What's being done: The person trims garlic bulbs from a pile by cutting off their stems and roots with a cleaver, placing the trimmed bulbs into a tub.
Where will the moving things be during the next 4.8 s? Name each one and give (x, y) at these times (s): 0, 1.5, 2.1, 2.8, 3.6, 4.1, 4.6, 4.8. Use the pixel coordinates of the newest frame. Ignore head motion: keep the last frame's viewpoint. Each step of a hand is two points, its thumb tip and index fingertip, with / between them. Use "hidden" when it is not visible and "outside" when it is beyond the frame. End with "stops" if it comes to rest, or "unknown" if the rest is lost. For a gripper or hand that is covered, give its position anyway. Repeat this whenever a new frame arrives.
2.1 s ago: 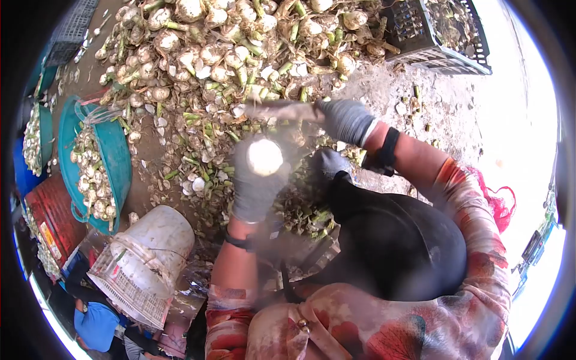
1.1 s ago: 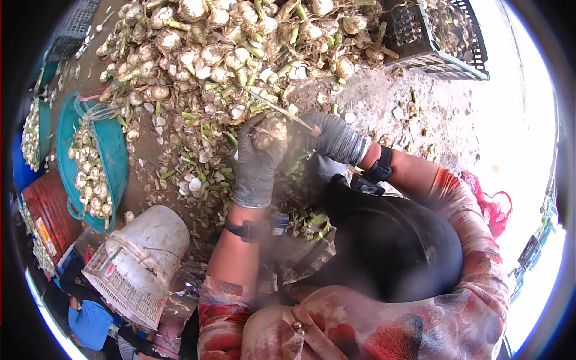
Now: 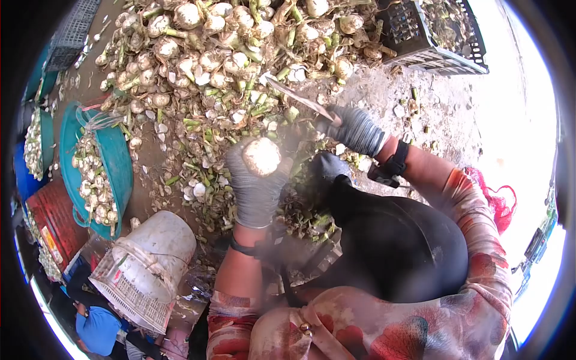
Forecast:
cleaver: (299, 97) (262, 163) (303, 108) (310, 108) (323, 96) (272, 138) (263, 167) (272, 155)
garlic bulb: (261, 156) (258, 136) (242, 166) hidden hidden hidden hidden hidden
garlic bulb: hidden hidden hidden hidden hidden (246, 124) (256, 139) (261, 140)
left hand: (287, 162)/(253, 139) (285, 150)/(264, 125) (262, 170)/(234, 150) (257, 174)/(250, 155) (239, 147)/(231, 136) (256, 133)/(244, 119) (267, 158)/(259, 138) (280, 159)/(269, 139)
right hand: (320, 129)/(321, 122) (311, 153)/(306, 141) (336, 117)/(336, 111) (331, 127)/(340, 121) (339, 120)/(350, 117) (315, 143)/(310, 128) (309, 151)/(301, 142) (316, 132)/(313, 126)

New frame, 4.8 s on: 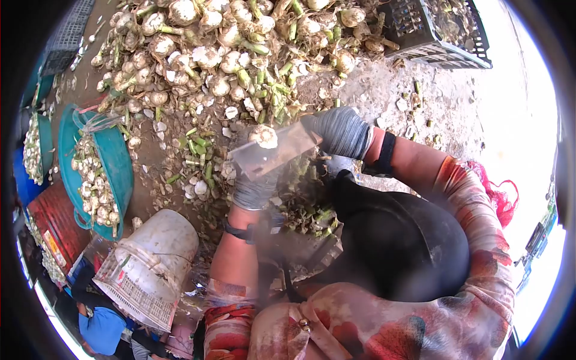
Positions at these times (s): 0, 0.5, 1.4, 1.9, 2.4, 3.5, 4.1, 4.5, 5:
cleaver: (274, 151) (259, 125) (303, 97) (250, 128) (285, 49) (325, 81) (309, 104) (267, 126) (232, 131)
garlic bulb: (263, 137) (278, 149) hidden hidden hidden hidden hidden hidden hidden
garlic bulb: hidden hidden hidden hidden (261, 132) (103, 187) hidden hidden hidden
garlic bulb: hidden hidden hidden (237, 99) (237, 99) (237, 99) (197, 164) (175, 212) (226, 217)
left hand: (282, 156)/(271, 136) (280, 148)/(278, 125) (226, 82)/(210, 77) (250, 129)/(249, 120) (287, 146)/(264, 111) (116, 197)/(118, 166) (248, 137)/(234, 129) (203, 208)/(186, 188) (234, 206)/(229, 192)
right hand: (319, 128)/(315, 121) (289, 163)/(279, 133) (327, 122)/(336, 120) (297, 131)/(301, 119) (285, 110)/(296, 123) (350, 101)/(356, 97) (331, 122)/(340, 114) (298, 145)/(294, 128) (267, 161)/(269, 144)

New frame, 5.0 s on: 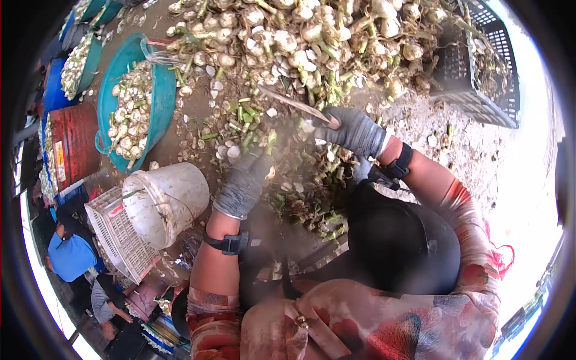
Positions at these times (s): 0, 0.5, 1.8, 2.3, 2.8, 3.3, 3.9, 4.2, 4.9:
cleaver: (293, 103) (305, 77) (377, 88) (342, 106) (341, 89) (314, 131) (360, 101) (341, 76) (361, 98)
garlic bulb: (266, 167) (299, 122) hidden hidden hidden hidden hidden hidden hidden
garlic bulb: hidden hidden (297, 113) (293, 109) (329, 118) (314, 114) (327, 143) (339, 127) (162, 126)
left hand: (271, 166)/(271, 153) (308, 136)/(299, 110) (290, 138)/(293, 122) (293, 121)/(283, 99) (320, 126)/(324, 112) (322, 137)/(318, 119) (343, 154)/(330, 126) (346, 134)/(337, 103) (165, 119)/(162, 116)
right hand: (315, 137)/(319, 127) (309, 121)/(314, 127) (385, 120)/(387, 117) (362, 132)/(366, 125) (342, 123)/(346, 114) (354, 141)/(352, 129) (376, 122)/(379, 119) (341, 131)/(336, 121) (374, 123)/(381, 123)

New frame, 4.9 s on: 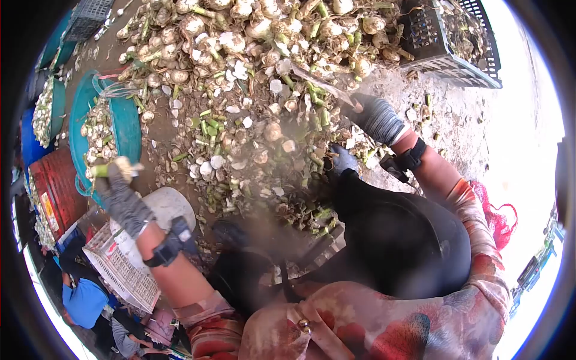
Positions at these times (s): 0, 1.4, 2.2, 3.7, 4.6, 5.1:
cleaver: (324, 86) (298, 59) (277, 150) (321, 80) (288, 96) (291, 103)
garlic bulb: hidden hidden hidden (164, 100) (234, 128) (247, 125)
left hand: (123, 160)/(121, 157) (288, 126)/(271, 105) (288, 141)/(277, 121) (177, 95)/(170, 85) (254, 132)/(248, 117) (267, 126)/(252, 106)
right hand: (343, 111)/(351, 108) (301, 112)/(300, 117) (331, 144)/(321, 132) (333, 106)/(337, 101) (315, 117)/(318, 108) (316, 122)/(323, 116)

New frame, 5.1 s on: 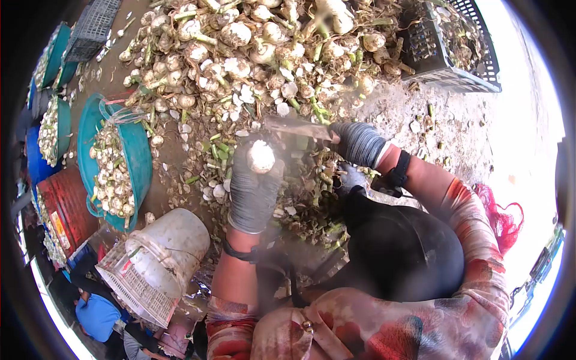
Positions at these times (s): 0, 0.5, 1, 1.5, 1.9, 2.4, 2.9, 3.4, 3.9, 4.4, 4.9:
cleaver: (299, 128) (279, 98) (317, 123) (360, 94) (372, 88) (301, 132) (270, 147) (253, 103) (268, 157) (273, 87) (269, 170)
garlic bulb: (260, 157) (292, 147) (236, 152) hidden hidden hidden hidden hidden hidden hidden hidden
garlic bulb: hidden hidden hidden hidden hidden (258, 148) (235, 182) (259, 176) (257, 166) (255, 155) (262, 149)
left hand: (279, 158)/(263, 138) (266, 145)/(276, 133) (246, 152)/(245, 153) (191, 101)/(180, 94) (325, 64)/(317, 32) (264, 157)/(252, 134) (219, 177)/(238, 164) (265, 174)/(264, 163) (251, 169)/(248, 162) (277, 161)/(260, 135) (274, 168)/(271, 155)
right hand: (324, 146)/(330, 139) (291, 162)/(287, 136) (344, 142)/(351, 137) (371, 125)/(376, 124) (374, 109)/(377, 115) (327, 137)/(332, 135) (304, 166)/(308, 151) (277, 156)/(277, 150) (308, 176)/(315, 165) (277, 142)/(281, 144) (318, 159)/(312, 150)

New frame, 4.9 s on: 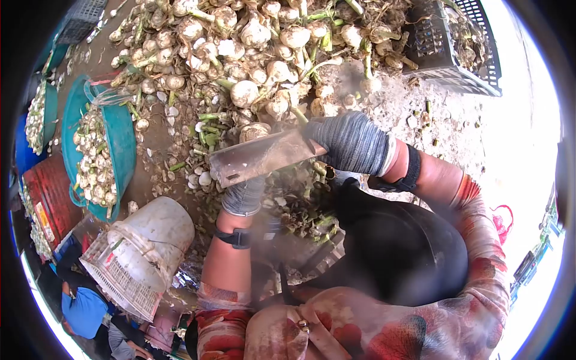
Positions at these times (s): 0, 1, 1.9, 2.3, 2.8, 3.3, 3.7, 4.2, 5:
cleaver: (264, 157) (315, 94) (264, 169) (272, 171) (280, 86) (312, 112) (304, 51) (269, 163) (318, 70)
garlic bulb: hidden (246, 138) (261, 140) (271, 141) (297, 141) (275, 152) (261, 118) (258, 128) (68, 203)
left hand: (266, 155)/(264, 141) (169, 122)/(172, 114) (274, 164)/(252, 133) (286, 168)/(269, 142) (309, 149)/(270, 108) (281, 147)/(278, 135) (287, 140)/(282, 118) (274, 155)/(267, 135) (108, 179)/(108, 157)
right hand: (318, 147)/(311, 137) (340, 120)/(345, 110) (317, 161)/(308, 154) (323, 150)/(317, 140) (301, 153)/(291, 123) (335, 138)/(340, 126) (302, 118)/(302, 123) (330, 149)/(321, 138) (341, 104)/(350, 93)

